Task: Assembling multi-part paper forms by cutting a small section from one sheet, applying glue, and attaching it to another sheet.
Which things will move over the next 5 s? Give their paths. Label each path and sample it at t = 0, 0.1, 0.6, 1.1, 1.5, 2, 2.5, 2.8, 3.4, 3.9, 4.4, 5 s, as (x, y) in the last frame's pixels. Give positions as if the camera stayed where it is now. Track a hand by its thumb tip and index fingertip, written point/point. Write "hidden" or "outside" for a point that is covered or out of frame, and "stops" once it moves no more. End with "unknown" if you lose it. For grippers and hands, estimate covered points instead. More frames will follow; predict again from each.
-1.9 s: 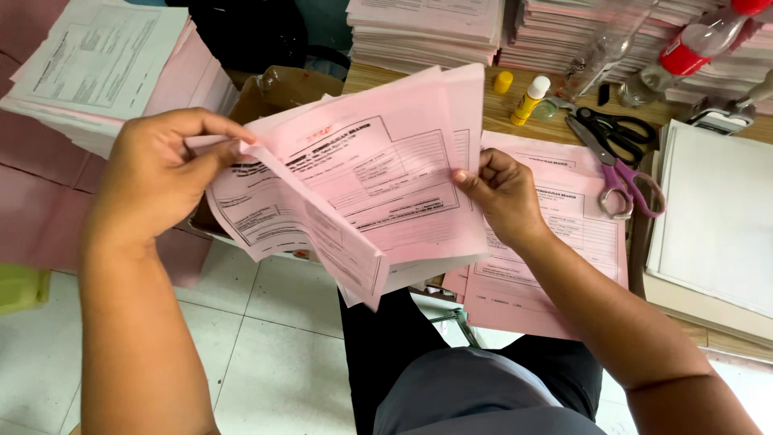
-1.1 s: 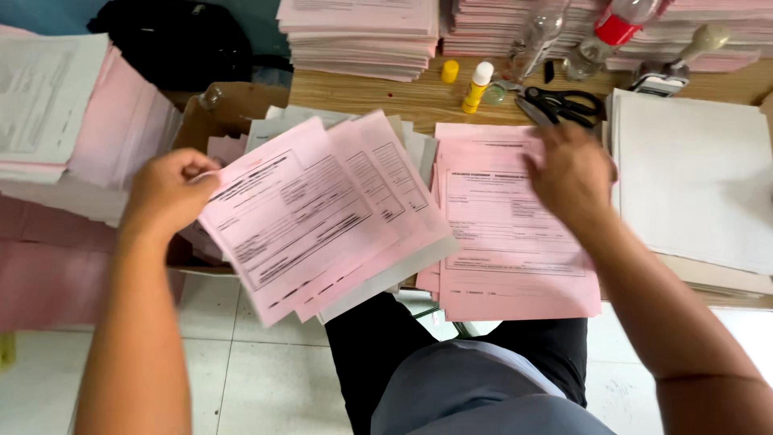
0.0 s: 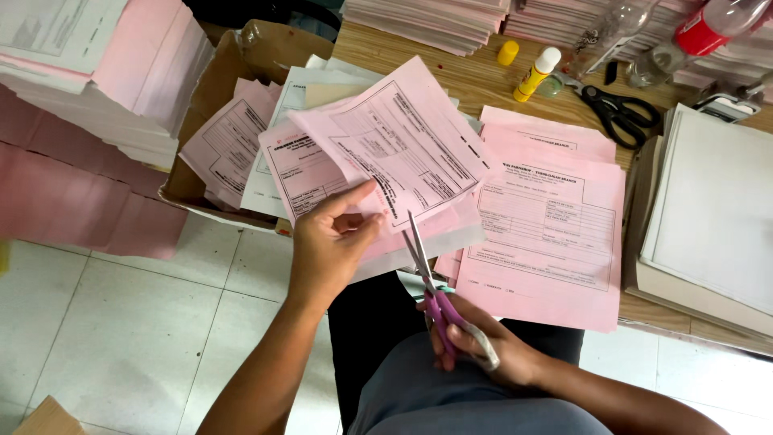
purple-handled scissors: (435, 296) (431, 289) (422, 288) (419, 288) (420, 286) (447, 305) (438, 313) (440, 311) (447, 275) (458, 214) (492, 168) (452, 209)
pink printed form: (399, 145) (407, 149) (406, 156) (411, 158) (413, 163) (425, 226) (430, 260) (432, 260) (385, 194) (356, 183) stops
small pink paper slip: hidden hidden hidden hidden hidden hidden hidden hidden hidden (316, 231) (430, 239) (391, 197)
left hand: (381, 219)/(372, 183) (387, 224)/(378, 187) (388, 227)/(380, 190) (390, 228)/(383, 194) (392, 233)/(384, 190) (355, 283)/(381, 223) (352, 301)/(384, 244) (354, 301)/(387, 243) (313, 262)/(321, 194) (330, 241)/(321, 220) (431, 256)/(412, 218) (392, 226)/(390, 227)
right hand: (450, 331)/(418, 315) (445, 321)/(415, 305) (433, 317)/(409, 299) (425, 321)/(410, 305) (423, 317)/(410, 301) (471, 336)/(440, 317) (468, 345)/(433, 315) (468, 343)/(433, 312) (481, 301)/(442, 296) (454, 277)/(436, 216) (437, 220)/(456, 169) (423, 249)/(425, 212)

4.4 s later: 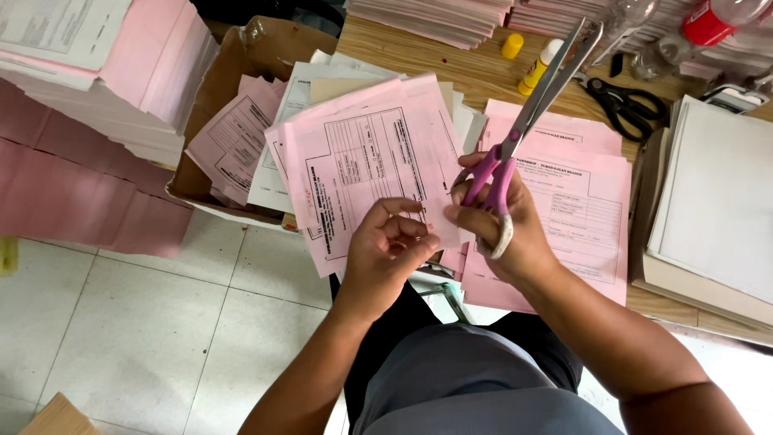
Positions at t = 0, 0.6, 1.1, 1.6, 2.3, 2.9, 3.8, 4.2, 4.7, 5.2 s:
purple-handled scissors: (502, 157) (463, 198) (425, 251) (427, 251) (453, 261) (454, 261) (441, 133) stops
yellow glue stick: (539, 68) (539, 68) (539, 68) (539, 68) (539, 68) (539, 68) (539, 68) (543, 64) (435, 112) (370, 158)
small pink paper slip: (440, 230) (401, 187) (383, 165) (391, 171) (377, 215) (371, 231) (377, 185) (379, 171) (371, 174) (358, 180)
left hand: (440, 245)/(421, 209) (403, 215)/(400, 217) (384, 190)/(383, 189) (388, 191)/(387, 188) (374, 226)/(372, 220) (359, 238)/(356, 239) (371, 173)/(366, 178) (382, 172)/(362, 179) (368, 179)/(372, 199) (358, 181)/(365, 204)
right hand: (446, 211)/(465, 160) (432, 240)/(434, 203) (413, 289)/(404, 258) (411, 284)/(409, 264) (446, 304)/(433, 278) (453, 307)/(444, 282) (460, 166)/(456, 155) (527, 73)/(549, 67) (427, 126)/(423, 94) (360, 170)/(363, 152)

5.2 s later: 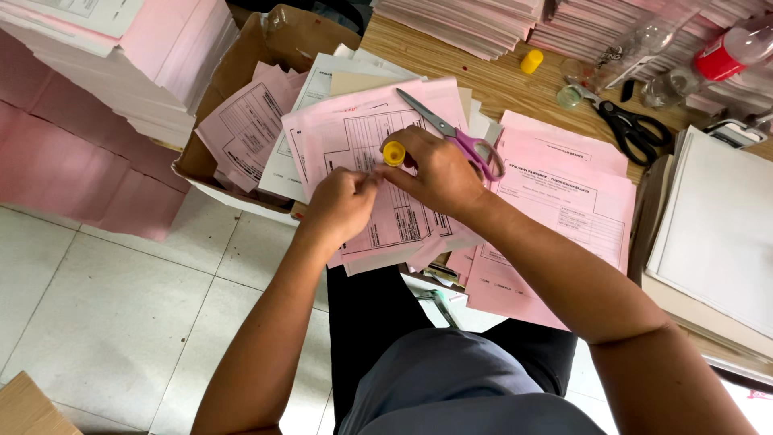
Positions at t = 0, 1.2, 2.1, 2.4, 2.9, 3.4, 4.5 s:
yellow glue stick: (394, 155) (395, 152) (385, 172) (403, 145) (555, 124) (589, 183) (577, 196)
pink printed form: (553, 239) (553, 239) (553, 239) (553, 239) (553, 239) (584, 265) (571, 270)
small pink paper slip: (377, 176) (369, 187) (367, 179) (371, 173) hidden hidden (529, 188)
left hand: (378, 177)/(381, 200) (365, 207)/(372, 193) (348, 206)/(357, 173) (352, 208)/(358, 167) (432, 217)/(451, 196) (547, 326)/(558, 293) (528, 194)/(537, 167)
right hand: (382, 166)/(387, 148) (386, 154)/(390, 142) (373, 182)/(379, 170) (389, 153)/(393, 141) (575, 112)/(575, 98) (602, 174)/(603, 174) (590, 184)/(590, 184)

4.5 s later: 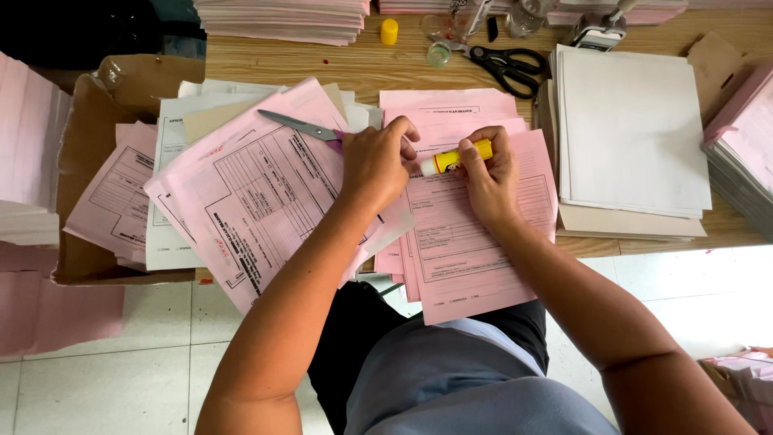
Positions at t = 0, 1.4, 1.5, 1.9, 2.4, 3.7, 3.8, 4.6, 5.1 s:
purple-handled scissors: (333, 137) (333, 137) (333, 137) (333, 137) (333, 137) (332, 143) (333, 143) (592, 96) (629, 145)
yellow glue stick: (457, 158) (449, 129) (449, 130) (447, 128) (448, 129) (412, 55) stops
pink printed form: (272, 199) (272, 199) (272, 199) (272, 199) (272, 199) (261, 203) (261, 203) (241, 205) (62, 186)
left hand: (418, 169)/(415, 140) (407, 167)/(416, 143) (407, 166)/(416, 143) (411, 164)/(414, 142) (410, 168)/(414, 141) (246, 219)/(215, 211) (245, 218)/(216, 211) (211, 235)/(182, 244) (68, 241)/(56, 240)
right hand: (466, 141)/(468, 140) (431, 169)/(447, 114) (433, 170)/(447, 115) (423, 170)/(446, 115) (434, 168)/(447, 116) (350, 172)/(333, 156) (352, 171)/(336, 154) (611, 135)/(607, 115) (603, 164)/(617, 144)

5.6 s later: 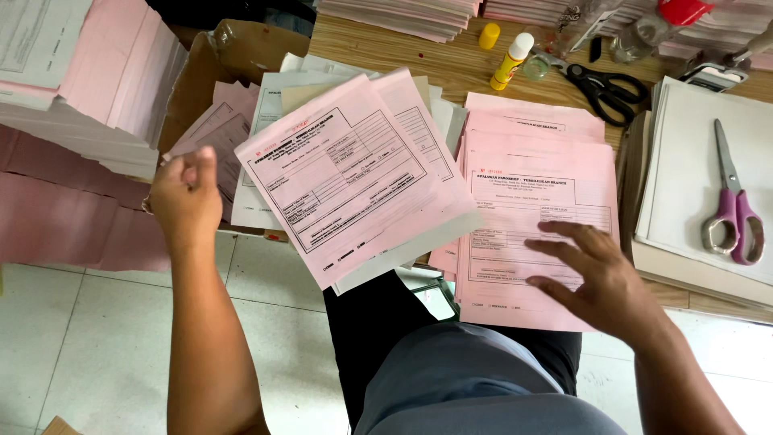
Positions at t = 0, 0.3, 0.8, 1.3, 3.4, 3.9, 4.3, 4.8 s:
purple-handled scissors: (733, 199) (733, 199) (733, 199) (733, 199) hidden (429, 297) (415, 298) (414, 297)
pink printed form: (338, 179) (339, 180) (305, 144) (314, 153) (379, 155) (373, 156) (372, 163) (372, 165)
pink printed form: (537, 236) (537, 236) (537, 236) (545, 239) hidden (642, 141) stops
small pink paper slip: (488, 172) (488, 172) (488, 172) (483, 181) hidden (568, 106) stops
left hand: (211, 152)/(205, 172) (254, 160)/(242, 154) (236, 220)/(219, 192) (275, 226)/(262, 203) (351, 228)/(340, 196) (370, 230)/(359, 191) (365, 235)/(358, 198) (363, 235)/(356, 197)
right hand: (534, 279)/(532, 245) (632, 227)/(642, 202) (585, 318)/(595, 263) (594, 307)/(600, 310) unknown

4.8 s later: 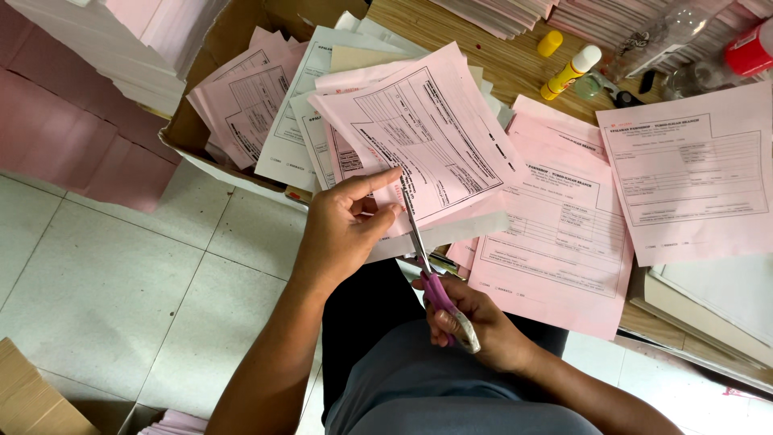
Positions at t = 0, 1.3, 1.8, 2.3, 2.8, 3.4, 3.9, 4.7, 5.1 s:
purple-handled scissors: (432, 282) (422, 278) (450, 303) (455, 313) (458, 312) (453, 254) (505, 210) (452, 254) (444, 255)
pink printed form: (420, 139) (418, 147) (422, 211) (413, 251) (423, 249) (381, 160) (398, 134) stops
small pink paper slip: hidden hidden hidden hidden hidden (318, 232) (435, 243) (437, 164) (447, 164)
left hand: (399, 207)/(399, 168) (392, 218)/(393, 168) (370, 268)/(399, 203) (366, 301)/(403, 248) (361, 297)/(407, 245) (310, 231)/(318, 166) (441, 246)/(425, 225) (431, 185)/(428, 188) (441, 180)/(436, 183)
right hand: (437, 316)/(413, 287) (426, 313)/(407, 287) (477, 338)/(432, 313) (486, 327)/(447, 312) (488, 330)/(451, 308) (474, 265)/(432, 271) (447, 254)/(468, 205) (430, 294)/(426, 255) (420, 284)/(421, 259)

